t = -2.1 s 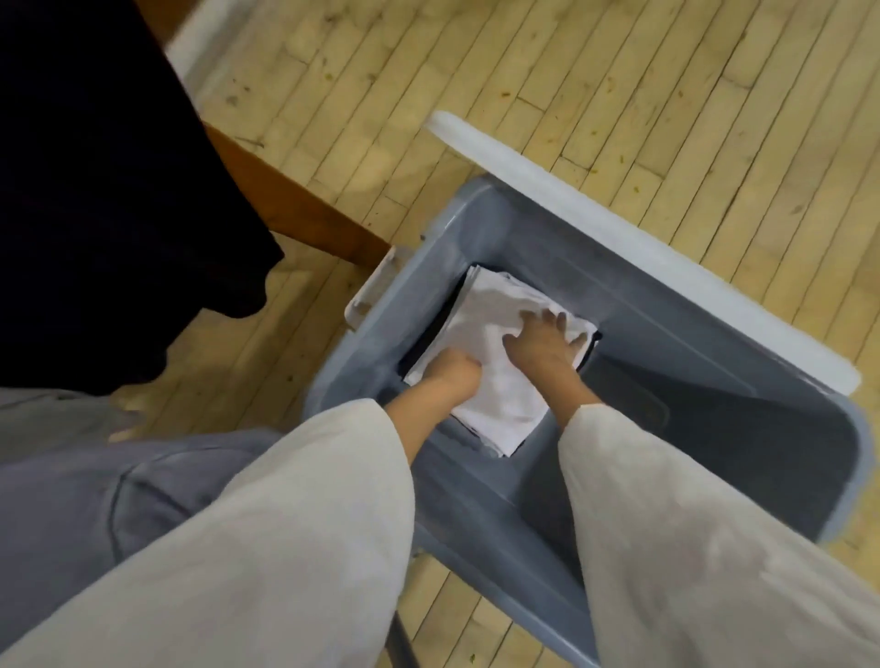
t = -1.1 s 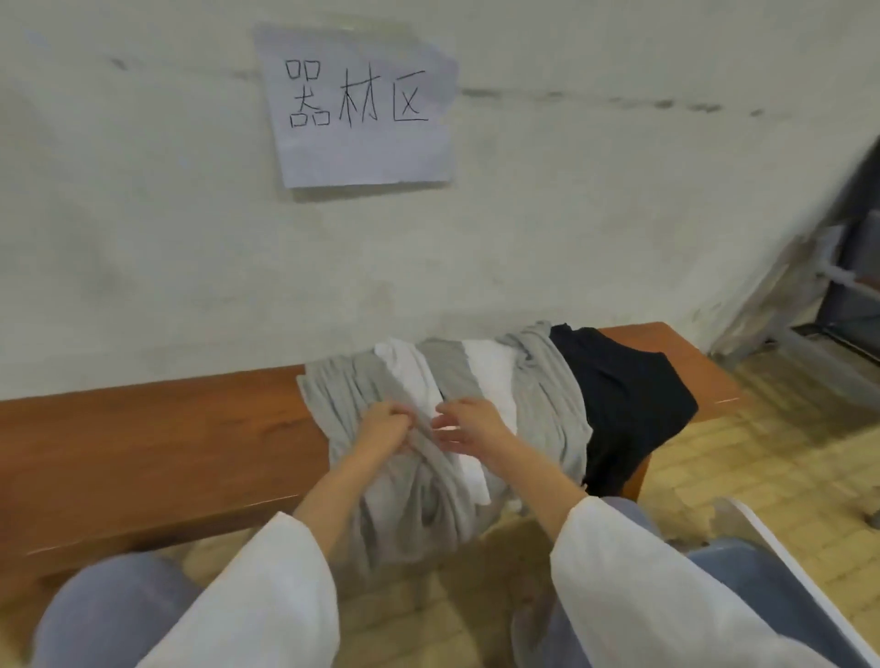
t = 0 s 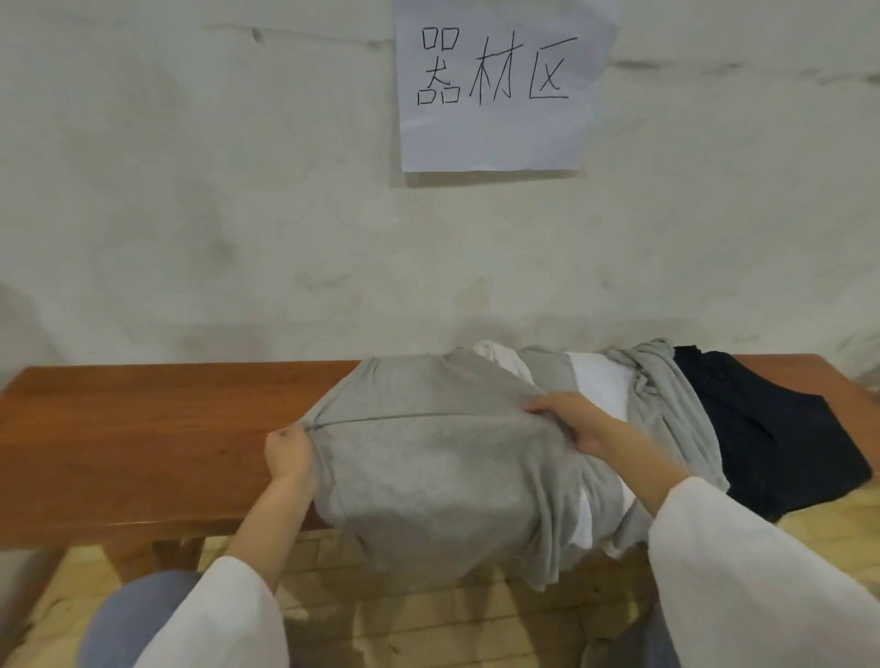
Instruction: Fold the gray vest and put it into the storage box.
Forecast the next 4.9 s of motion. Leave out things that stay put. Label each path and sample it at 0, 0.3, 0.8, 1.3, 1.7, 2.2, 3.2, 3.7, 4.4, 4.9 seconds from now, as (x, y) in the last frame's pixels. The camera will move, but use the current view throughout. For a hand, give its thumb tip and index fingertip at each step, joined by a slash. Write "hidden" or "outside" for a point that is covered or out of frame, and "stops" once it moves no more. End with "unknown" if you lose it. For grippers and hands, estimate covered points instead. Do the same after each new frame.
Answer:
gray vest: (437, 468) (448, 470) (443, 465) (467, 480) (452, 474) (442, 402) (460, 269) (469, 283) (488, 413) (485, 456)
left hand: (298, 431)/(297, 430) (287, 425)/(284, 416) (336, 458)/(319, 465) (369, 509)/(368, 520) (439, 615)/(433, 586) (329, 409)/(358, 414) (338, 214)/(333, 202) (347, 229)/(363, 222) (329, 409)/(341, 399) (355, 421)/(333, 410)
right hand: (519, 407)/(524, 409) (557, 407)/(545, 423) (559, 504)/(565, 498) (584, 453)/(566, 423) (581, 513)/(564, 458) (565, 391)/(573, 422) (587, 209)/(593, 211) (609, 222)/(606, 212) (655, 417)/(654, 391) (621, 405)/(626, 413)

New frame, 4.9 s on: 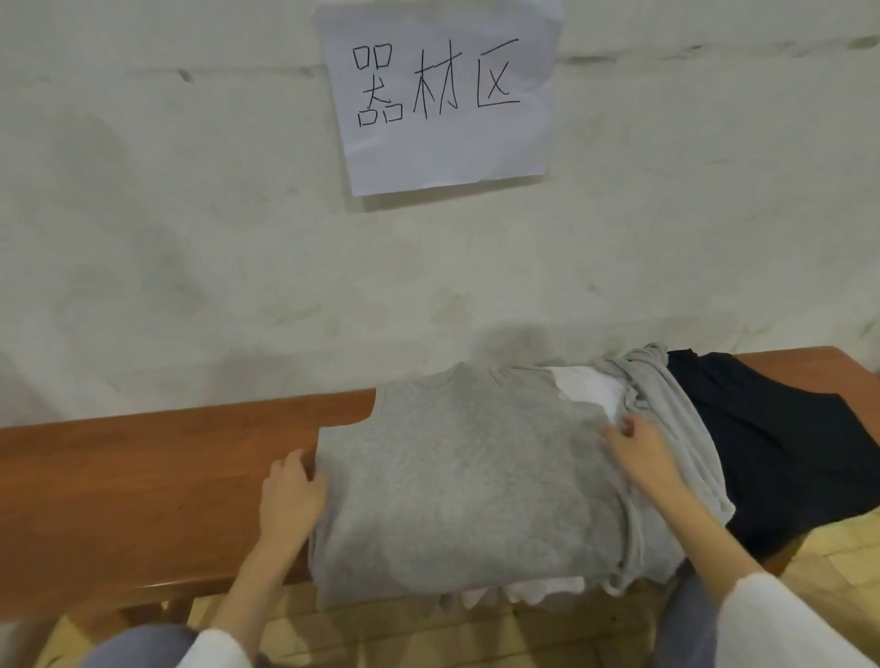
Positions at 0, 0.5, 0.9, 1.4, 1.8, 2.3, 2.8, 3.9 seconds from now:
gray vest: (467, 489) (468, 481) (477, 526) (466, 496) (460, 493) (467, 491) (464, 487) (455, 462)
left hand: (321, 463)/(300, 452) (318, 433)/(308, 436) (269, 513)/(280, 507) (333, 465)/(323, 462) (311, 446)/(303, 459) (297, 470)/(289, 463) (420, 373)/(402, 385) (371, 293)/(360, 291)
right hand: (605, 426)/(613, 434) (628, 388)/(631, 393) (711, 451)/(722, 451) (585, 413)/(595, 426) (576, 405)/(600, 435) (582, 415)/(602, 407) (464, 352)/(485, 368) (493, 264)/(495, 262)

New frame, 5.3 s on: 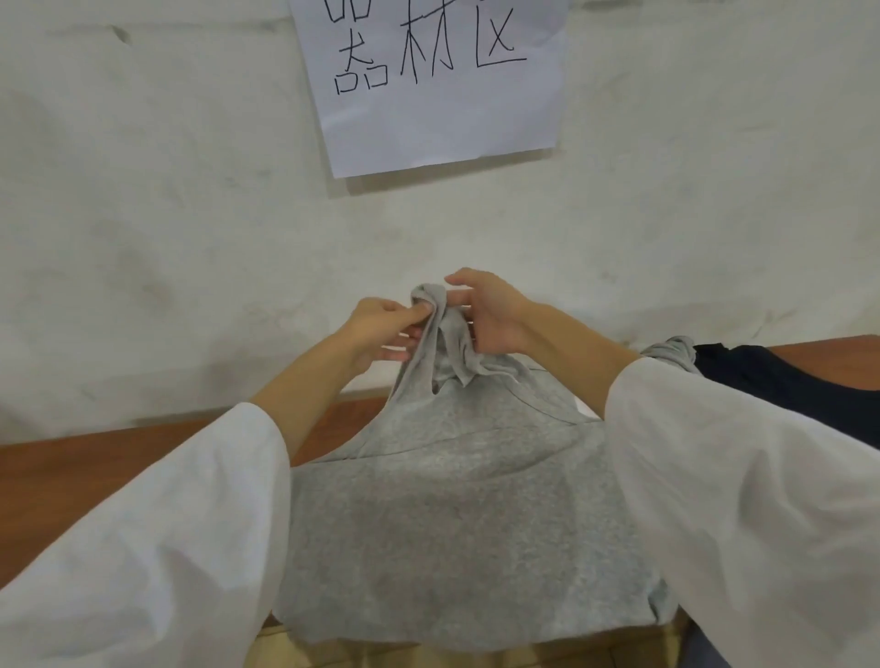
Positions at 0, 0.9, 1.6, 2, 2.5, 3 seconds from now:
gray vest: (461, 489) (462, 486) (472, 547) (475, 556) (473, 531) (461, 520)
left hand: (432, 308)/(421, 326) (371, 284)/(371, 281) (363, 447)/(360, 445) outside (343, 455)/(347, 430) (384, 435)/(360, 430)
right hand: (438, 285)/(428, 310) (510, 303)/(509, 297) (542, 370)/(567, 406) (596, 605)/(602, 623) (571, 402)/(575, 390) (545, 391)/(557, 387)

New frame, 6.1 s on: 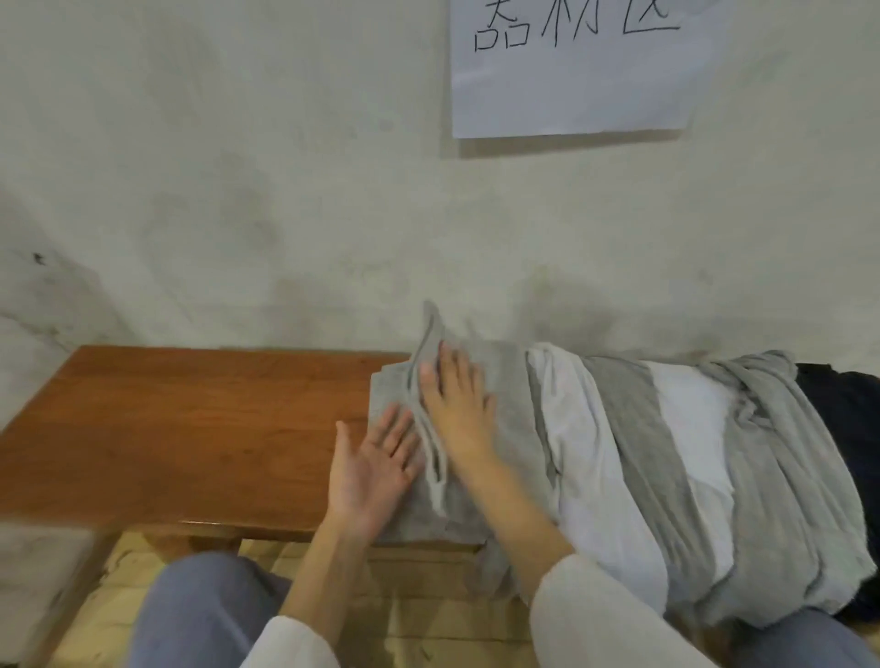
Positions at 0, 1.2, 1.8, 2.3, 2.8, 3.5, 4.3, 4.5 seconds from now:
gray vest: (461, 441) (453, 444) (447, 448) (436, 447) (434, 446) outside outside outside
left hand: (356, 410)/(407, 408) (450, 403)/(443, 368) (481, 553)/(480, 471) (494, 500)/(484, 434) (496, 575)/(526, 572) outside outside outside
right hand: (436, 385)/(454, 356) (470, 417)/(478, 386) (505, 440)/(528, 411) (492, 416)/(477, 425) (493, 389)/(461, 388) outside outside outside

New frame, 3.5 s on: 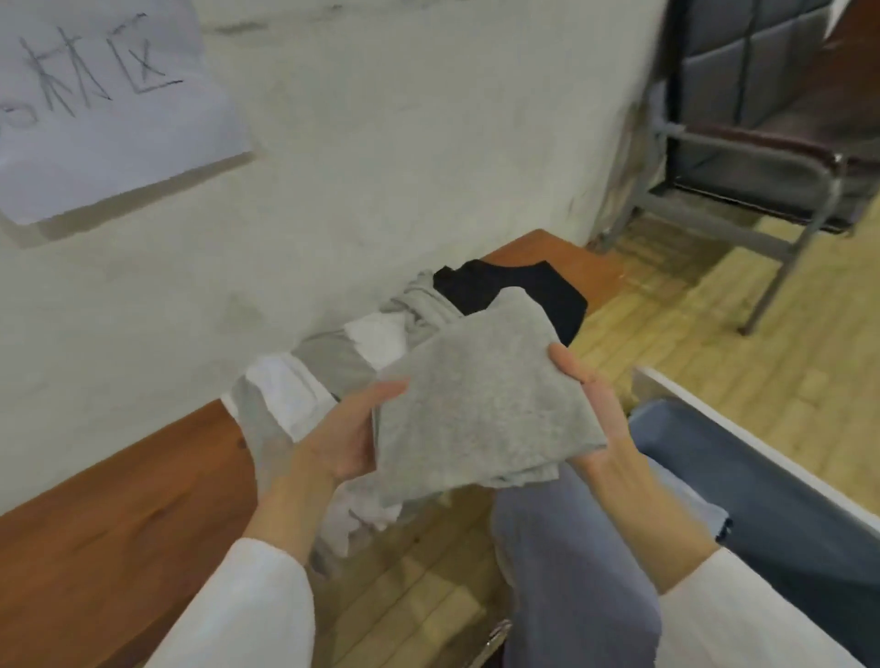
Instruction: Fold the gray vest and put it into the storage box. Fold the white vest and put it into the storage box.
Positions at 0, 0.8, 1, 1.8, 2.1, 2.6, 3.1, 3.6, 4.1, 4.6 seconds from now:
gray vest: (484, 402) (728, 510) (718, 504) (664, 494) (666, 489) (667, 492) (667, 492) hidden hidden hidden
white vest: (296, 402) (296, 402) (296, 402) (296, 402) (296, 402) (296, 402) (296, 402) (296, 402) (293, 467) (243, 485)
left hand: (416, 367)/(437, 381) (667, 504)/(687, 506) (670, 500)/(689, 501) (591, 511)/(593, 509) (620, 533)/(628, 524) (657, 550)/(659, 538) (523, 379)/(537, 380) (282, 447)/(273, 432) (231, 423)/(256, 425) (207, 443)/(240, 441)
right hand: (545, 350)/(507, 344) (749, 552)/(741, 506) (735, 551)/(730, 512) (715, 506)/(715, 518) (684, 507)/(693, 496) (658, 497)/(660, 491) (544, 358)/(540, 359) (314, 420)/(319, 406) (251, 405)/(254, 415) (225, 441)/(217, 456)

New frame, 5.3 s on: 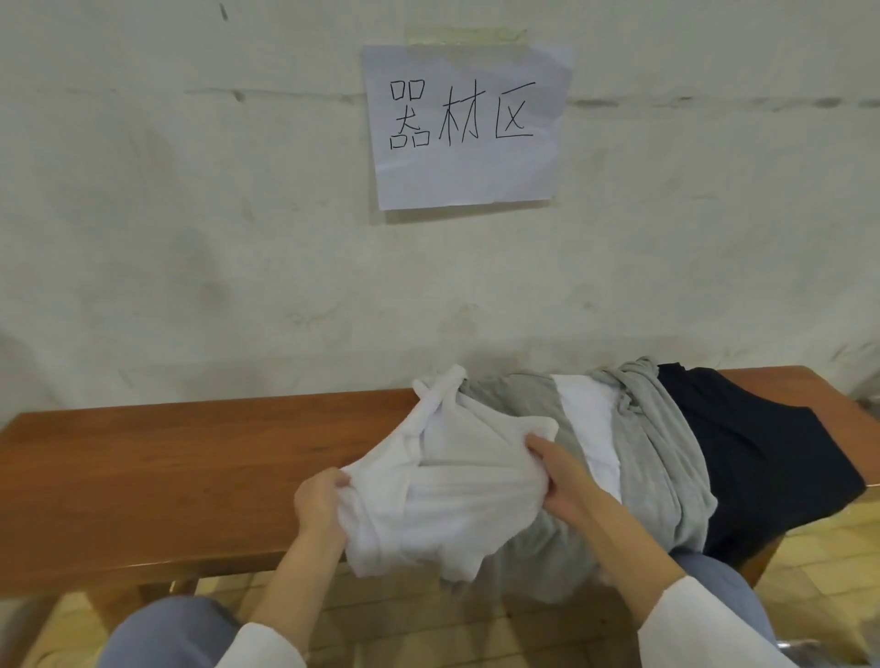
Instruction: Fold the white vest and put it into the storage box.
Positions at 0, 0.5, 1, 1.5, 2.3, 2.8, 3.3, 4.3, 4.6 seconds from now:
white vest: (443, 482) (459, 490) (406, 499) (409, 466) (404, 482) (392, 494) (385, 502) (383, 522) (390, 543)
left hand: (352, 480)/(351, 481) (384, 447)/(386, 443) (301, 462)/(302, 438) (360, 375)/(359, 374) (311, 455)/(299, 430) (290, 464)/(265, 442) (263, 587)/(254, 577) outside outside
right hand: (519, 436)/(509, 442) (507, 421)/(492, 428) (463, 451)/(479, 436) (465, 361)/(468, 360) (462, 421)/(485, 420) (500, 439)/(508, 423) (494, 596)/(498, 588) (465, 602)/(469, 607) outside

